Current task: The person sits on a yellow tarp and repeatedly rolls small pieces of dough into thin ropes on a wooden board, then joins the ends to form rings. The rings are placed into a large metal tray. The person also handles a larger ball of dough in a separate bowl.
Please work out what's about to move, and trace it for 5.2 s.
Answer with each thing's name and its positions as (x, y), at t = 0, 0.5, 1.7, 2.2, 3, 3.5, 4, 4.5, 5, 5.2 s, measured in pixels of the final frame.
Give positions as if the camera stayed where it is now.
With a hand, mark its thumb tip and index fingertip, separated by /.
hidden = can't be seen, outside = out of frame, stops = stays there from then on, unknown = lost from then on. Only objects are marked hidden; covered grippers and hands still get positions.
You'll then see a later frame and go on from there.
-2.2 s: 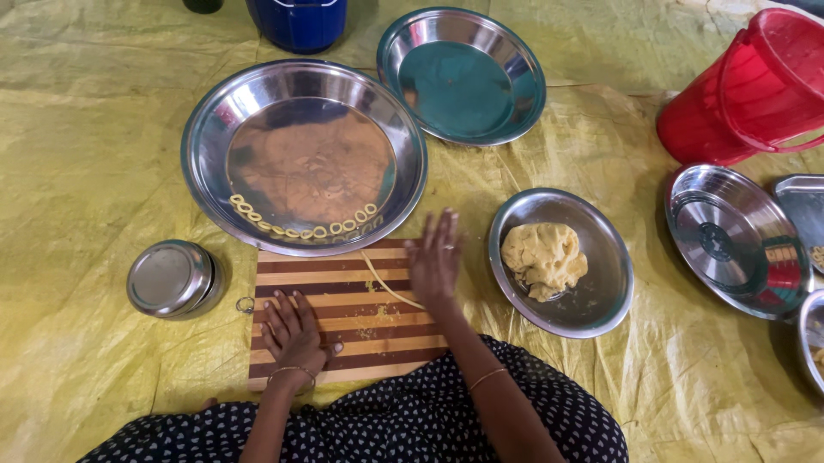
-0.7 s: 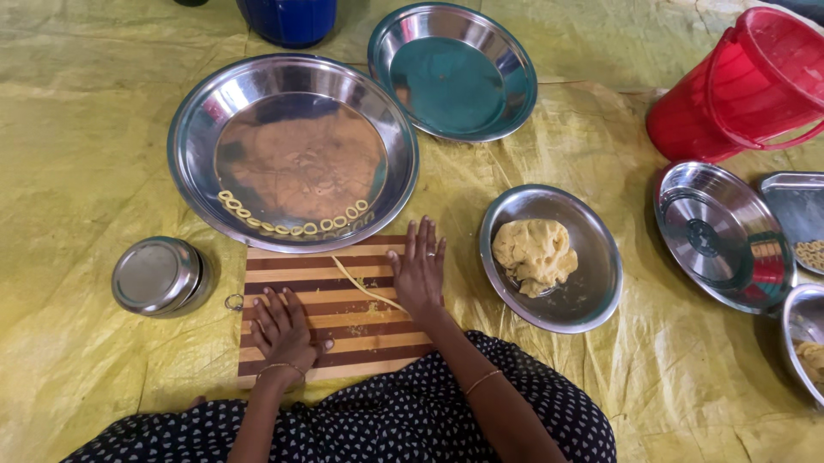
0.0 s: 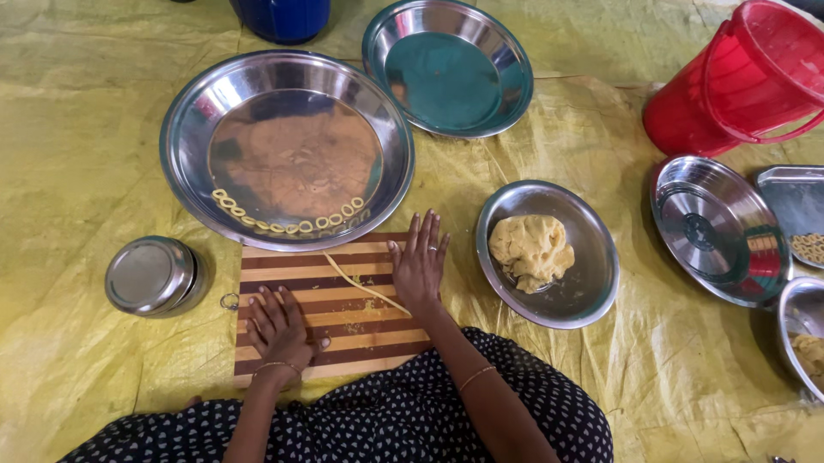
thin yellow dough rope: (364, 288) (350, 304) (351, 297) (369, 291) (365, 293) (355, 298) (328, 306) (360, 291) stops
right hand: (389, 242)/(416, 216) (354, 276)/(377, 244) (350, 280)/(373, 244) (375, 251)/(401, 219) (379, 258)/(400, 228) (361, 265)/(385, 233) (318, 303)/(336, 264) (356, 268)/(379, 236) (382, 250)/(406, 224) (372, 260)/(394, 230)

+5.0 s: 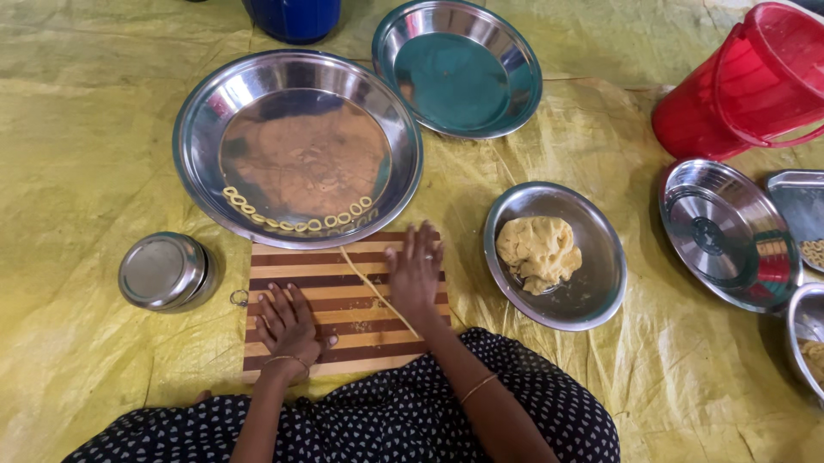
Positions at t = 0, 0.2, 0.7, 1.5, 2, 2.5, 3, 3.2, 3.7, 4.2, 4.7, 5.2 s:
thin yellow dough rope: (376, 292) (373, 286) (371, 293) (373, 294) (364, 303) (364, 303) (364, 303) (364, 303) (364, 303) (364, 303) (364, 303) (357, 289)
left hand: (339, 335)/(290, 283) (338, 335)/(290, 282) (339, 335)/(290, 284) (339, 333)/(291, 281) (328, 329)/(281, 285) (334, 411)/(332, 382) outside outside outside (338, 458)/(341, 423) (299, 342)/(305, 330) (348, 333)/(351, 317)
right hand: (389, 247)/(414, 222) (379, 257)/(402, 228) (376, 256)/(400, 228) (397, 249)/(420, 223) (432, 291)/(452, 277) (451, 308)/(451, 296) (478, 326)/(478, 306) (529, 349)/(519, 327) (495, 363)/(484, 348) (460, 359)/(451, 345) (414, 319)/(420, 312) (395, 316)/(399, 312)

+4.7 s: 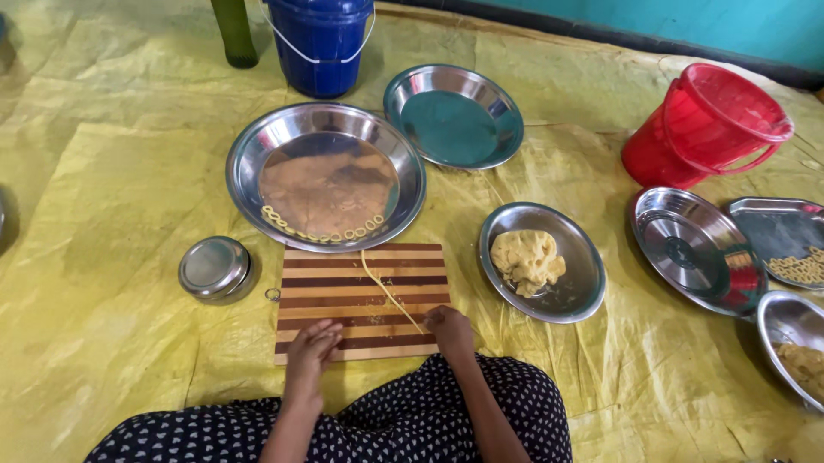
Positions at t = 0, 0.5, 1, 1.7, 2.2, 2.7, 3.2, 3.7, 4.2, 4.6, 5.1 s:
thin yellow dough rope: (386, 292) (378, 285) (366, 300) (377, 306) (397, 321) (375, 294) (375, 309) (380, 308) (374, 309) (381, 311) (384, 310)
left hand: (330, 327)/(335, 320) (368, 332)/(370, 321) (366, 331)/(373, 330) (377, 332)/(385, 322) (395, 331)/(403, 321) (357, 315)/(368, 308) (331, 318)/(326, 303) (329, 313)/(326, 300) (332, 314)/(332, 303) stops
right hand: (425, 321)/(430, 316) (408, 320)/(412, 316) (382, 339)/(381, 340) (400, 322)/(388, 289) (389, 328)/(385, 308) (415, 301)/(413, 300) (425, 307)/(424, 300) (427, 303)/(431, 294) (368, 343)/(389, 301) (371, 351)/(391, 312) (363, 356)/(377, 315)

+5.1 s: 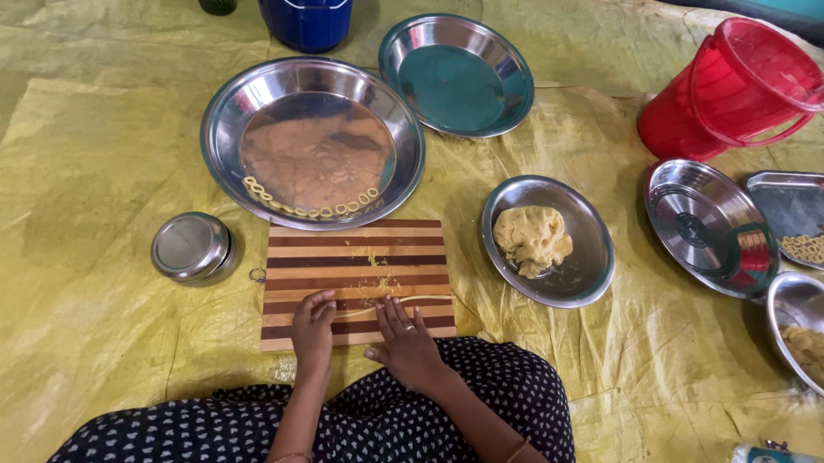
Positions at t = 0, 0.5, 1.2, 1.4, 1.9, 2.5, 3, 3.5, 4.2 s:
right hand: (364, 347)/(379, 302) (353, 355)/(364, 306) (338, 364)/(346, 311) (335, 356)/(343, 301) (335, 351)/(342, 297) (344, 338)/(358, 288) (358, 323)/(380, 278) (346, 341)/(359, 290) (341, 354)/(350, 303)

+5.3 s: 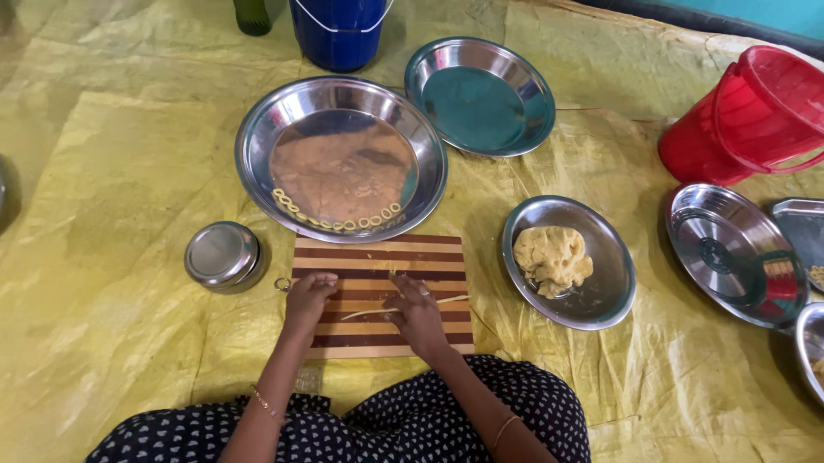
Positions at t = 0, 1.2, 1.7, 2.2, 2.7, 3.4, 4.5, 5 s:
thin yellow dough rope: (402, 307) (401, 289) (401, 297) (413, 301) (414, 301) (413, 302) (421, 307) (421, 306)
small dough ring piece: hidden hidden hidden (383, 293) (386, 293) (374, 287) (354, 270) (357, 274)
left hand: (335, 282)/(339, 278) (376, 310)/(381, 313) (370, 291)/(374, 292) (380, 300)/(383, 292) (381, 300)/(386, 291) (373, 291)/(375, 288) (359, 277)/(360, 272) (355, 270)/(361, 269)
right hand: (387, 317)/(386, 306) (409, 288)/(406, 281) (396, 299)/(393, 292) (392, 304)/(396, 293) (393, 302)/(399, 291) (392, 302)/(392, 292) (379, 329)/(368, 317) (380, 328)/(369, 316)

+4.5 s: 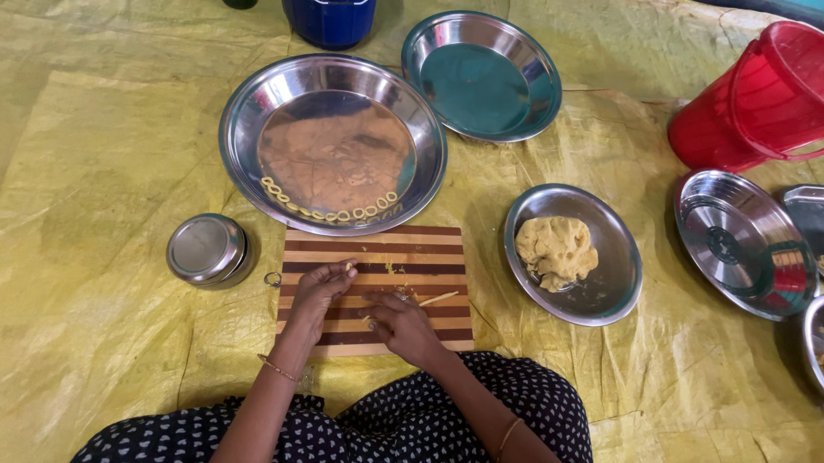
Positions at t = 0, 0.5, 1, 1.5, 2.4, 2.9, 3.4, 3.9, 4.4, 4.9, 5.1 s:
small dough ring piece: (349, 266) (352, 271) (351, 268) (351, 269) (369, 285) (373, 292) (372, 292) (375, 288) (385, 295) (398, 228) (402, 190)
left hand: (354, 273)/(355, 268) (350, 267)/(356, 266) (351, 269)/(355, 265) (354, 272)/(355, 266) (366, 281)/(374, 279) (371, 288)/(370, 299) (373, 286)/(376, 293) (374, 289)/(376, 291) (375, 297)/(379, 289) (305, 240)/(306, 234) (312, 236)/(314, 229)
right hand: (376, 329)/(364, 316) (376, 328)/(365, 315) (375, 327)/(364, 314) (374, 327)/(364, 314) (378, 305)/(377, 291) (390, 299)/(378, 283) (392, 302)/(375, 285) (389, 298)/(381, 280) (387, 310)/(376, 282) (404, 234)/(399, 220) (406, 189)/(399, 181)

